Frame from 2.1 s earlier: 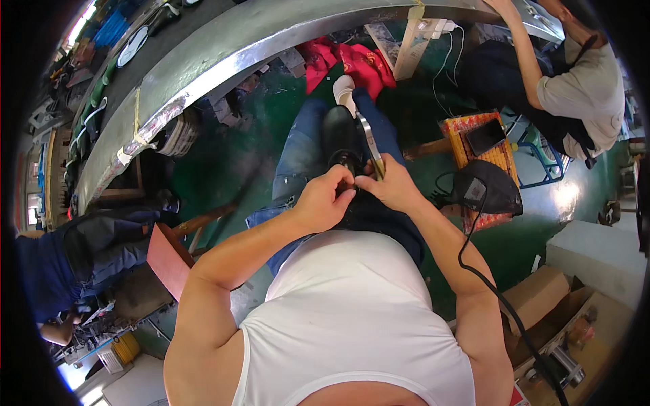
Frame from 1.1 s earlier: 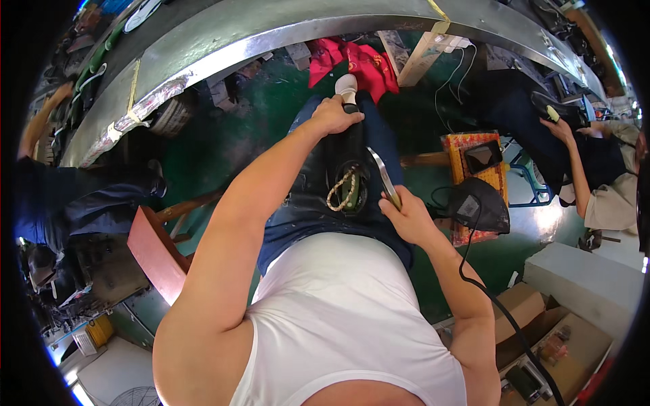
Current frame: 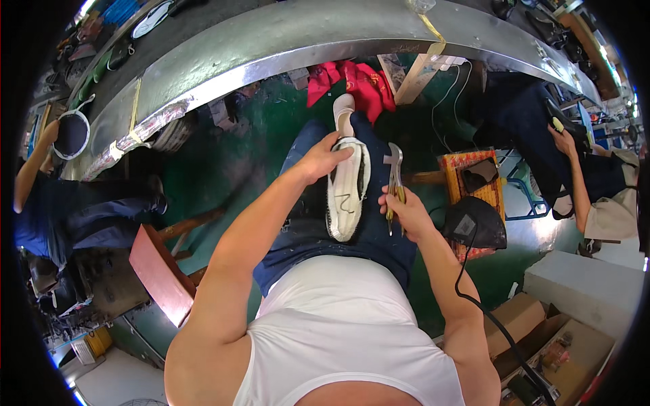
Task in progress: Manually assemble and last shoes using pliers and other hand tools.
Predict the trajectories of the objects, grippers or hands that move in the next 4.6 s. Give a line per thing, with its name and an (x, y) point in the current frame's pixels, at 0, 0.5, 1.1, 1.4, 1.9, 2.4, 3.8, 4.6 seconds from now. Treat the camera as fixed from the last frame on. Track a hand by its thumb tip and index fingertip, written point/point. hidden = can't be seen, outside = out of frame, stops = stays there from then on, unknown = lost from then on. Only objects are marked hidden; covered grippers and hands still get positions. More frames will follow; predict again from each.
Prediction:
black ankle boot on a green last: (346, 189) (338, 201) (342, 203) (346, 199) (342, 200) (341, 203) (343, 170) (353, 192)
metal lasting pliers: (395, 181) (376, 207) (374, 199) (375, 194) (366, 183) (362, 194) (400, 206) (396, 208)
left hand: (351, 146)/(346, 139) (337, 172)/(329, 129) (341, 178)/(333, 136) (351, 172)/(355, 144) (343, 164)/(349, 149) (342, 171)/(349, 150) (316, 172)/(323, 124) (361, 164)/(359, 159)
right hand: (387, 193)/(383, 191) (372, 235)/(366, 228) (372, 223)/(369, 219) (374, 202)/(362, 204) (364, 206)/(365, 208) (368, 223)/(375, 215) (402, 206)/(389, 215) (386, 228)/(384, 224)

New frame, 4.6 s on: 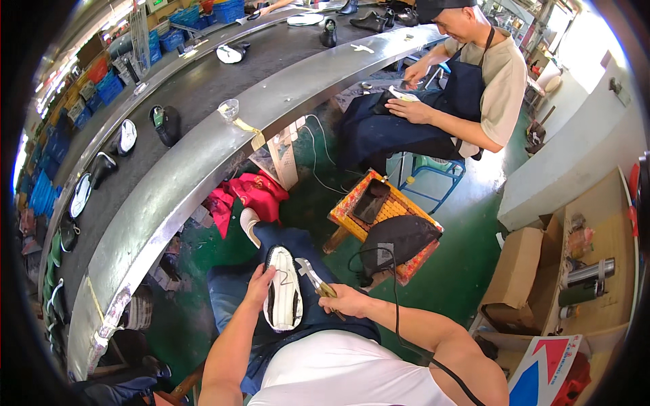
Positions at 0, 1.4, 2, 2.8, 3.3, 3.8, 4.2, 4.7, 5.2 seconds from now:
black ankle boot on a green last: (282, 289) (290, 287) (290, 282) (281, 285) (281, 285) (284, 290) (275, 287) (275, 286) (268, 289)
metal lasting pliers: (317, 281) (306, 287) (304, 285) (311, 286) (301, 280) (303, 281) (304, 289) (288, 276) (281, 276)
left hand: (271, 266)/(271, 262) (275, 295)/(275, 289) (289, 288)/(272, 266) (274, 296)/(271, 293) (281, 300)/(279, 297) (266, 293)/(266, 286) (279, 306)/(260, 288) (282, 296)/(249, 278) (271, 295)/(240, 282)
right hand: (318, 302)/(318, 299) (320, 302)/(317, 303) (313, 299)/(316, 300) (331, 295)/(320, 282) (317, 288)/(307, 276) (318, 274)/(313, 267) (318, 277)/(303, 273) (309, 268)/(290, 255) (295, 286)/(297, 283)

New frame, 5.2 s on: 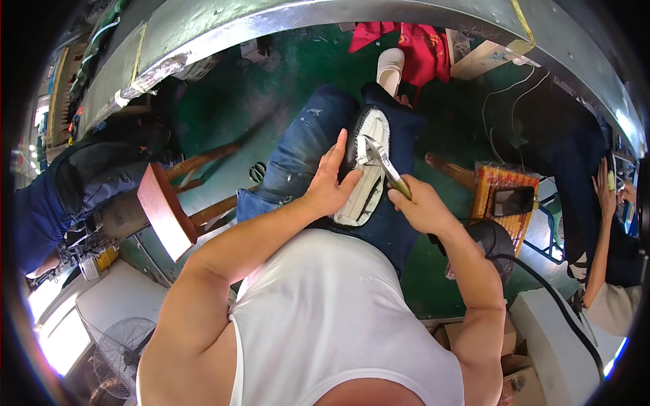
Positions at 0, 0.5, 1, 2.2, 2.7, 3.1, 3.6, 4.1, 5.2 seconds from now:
black ankle boot on a green last: (362, 167) (364, 168) (367, 169) (371, 164) (354, 196) (360, 168) (370, 182) (363, 180) (358, 181)
metal lasting pliers: (387, 167) (405, 163) (389, 127) (411, 203) (452, 174) (431, 152) (390, 196) (376, 197) (382, 176)
left hand: (358, 175)/(340, 132) (361, 168)/(368, 138) (363, 167)/(353, 129) (382, 132)/(362, 125) (273, 155)/(360, 164) (362, 186)/(348, 172) (369, 209)/(343, 168) (361, 212)/(337, 164) (345, 170)/(343, 147)
right hand: (390, 194)/(393, 188) (410, 175)/(404, 187) (398, 147)/(400, 163) (415, 208)/(402, 217) (452, 170)/(432, 167) (418, 172)/(415, 167) (411, 217)/(413, 187) (390, 221)/(395, 208) (395, 205)/(403, 181)

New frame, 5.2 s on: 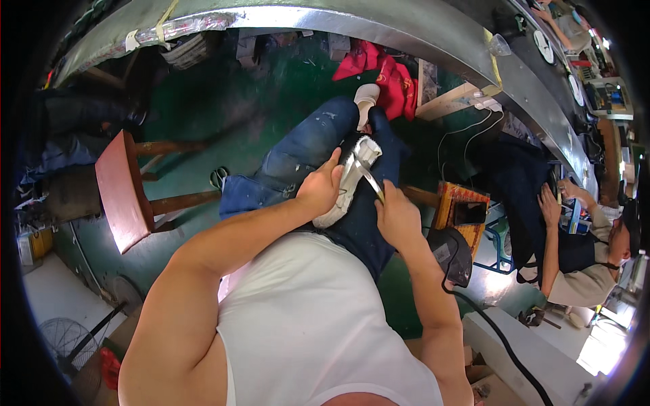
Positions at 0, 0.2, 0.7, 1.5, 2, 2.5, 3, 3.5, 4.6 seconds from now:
black ankle boot on a green last: (347, 181) (348, 184) (343, 186) (369, 157) (352, 165) (325, 125) outside outside hidden
metal lasting pliers: (370, 179) (375, 184) (380, 159) (413, 166) (395, 153) (416, 111) (419, 31) (439, 44) (392, 248)
left hand: (339, 167)/(336, 149) (346, 183)/(354, 155) (353, 193)/(365, 162) (347, 181)/(342, 134) (332, 193)/(336, 131) (302, 139)/(311, 125) outside outside (289, 243)/(291, 229)
right hand: (379, 204)/(387, 184) (387, 208)/(392, 198) (381, 177)/(387, 185) (409, 172)/(390, 173) (375, 169)/(371, 169) (405, 126)/(418, 123) (426, 41)/(440, 35) (451, 59)/(459, 46) (383, 268)/(394, 256)

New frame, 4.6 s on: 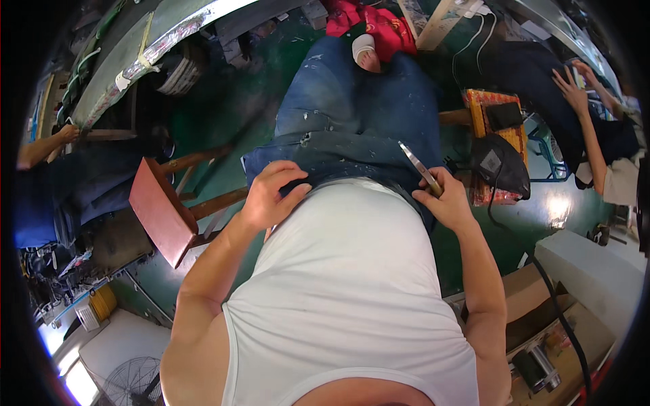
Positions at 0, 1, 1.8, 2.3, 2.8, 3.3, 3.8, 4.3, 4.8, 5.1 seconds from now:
metal lasting pliers: (419, 167) (453, 150) (447, 175) (428, 176) (448, 94) (471, 6) outside outside outside outside
left hand: (305, 190)/(303, 175) (275, 115)/(271, 122) (272, 159)/(263, 150) (289, 160)/(283, 155) (282, 150)/(271, 146) (258, 48)/(265, 54) outside outside outside (169, 19)/(154, 22)
right hand: (417, 192)/(426, 177) (449, 167)/(455, 162) (444, 202)/(447, 193) (438, 193)/(443, 180) (438, 116)/(445, 109) (459, 20)/(451, 14) outside outside outside outside

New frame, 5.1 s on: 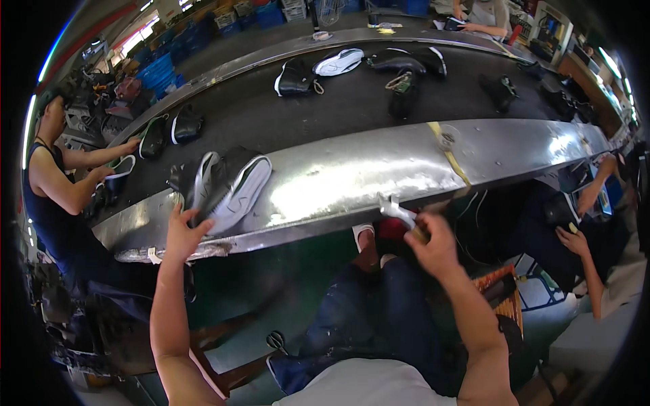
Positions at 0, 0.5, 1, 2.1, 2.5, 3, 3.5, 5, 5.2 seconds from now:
metal lasting pliers: (404, 217) (401, 330) (401, 322) (382, 340) (378, 328) (383, 338) (400, 338) (391, 335) (386, 338)
black boot with white marked insole: (240, 193) (238, 196) (264, 271) (353, 351) (352, 342) (354, 344) (372, 343) (379, 341) (374, 338)
black boot with white insole: (201, 183) (191, 201) stops
left hand: (210, 223)/(193, 214) (256, 172)/(241, 152) (231, 246)/(252, 202) (351, 333)/(348, 304) (346, 317)/(341, 294) (335, 334)/(348, 293) (379, 315)/(379, 294) (366, 332)/(376, 299) (360, 331)/(371, 299)
right hand: (408, 236)/(420, 219) (399, 348)/(408, 336) (397, 343)/(404, 334) (386, 363)/(386, 359) (378, 341)/(379, 331) (384, 357)/(381, 355) (402, 347)/(395, 353) (388, 351)/(391, 354) (383, 354)/(383, 356)

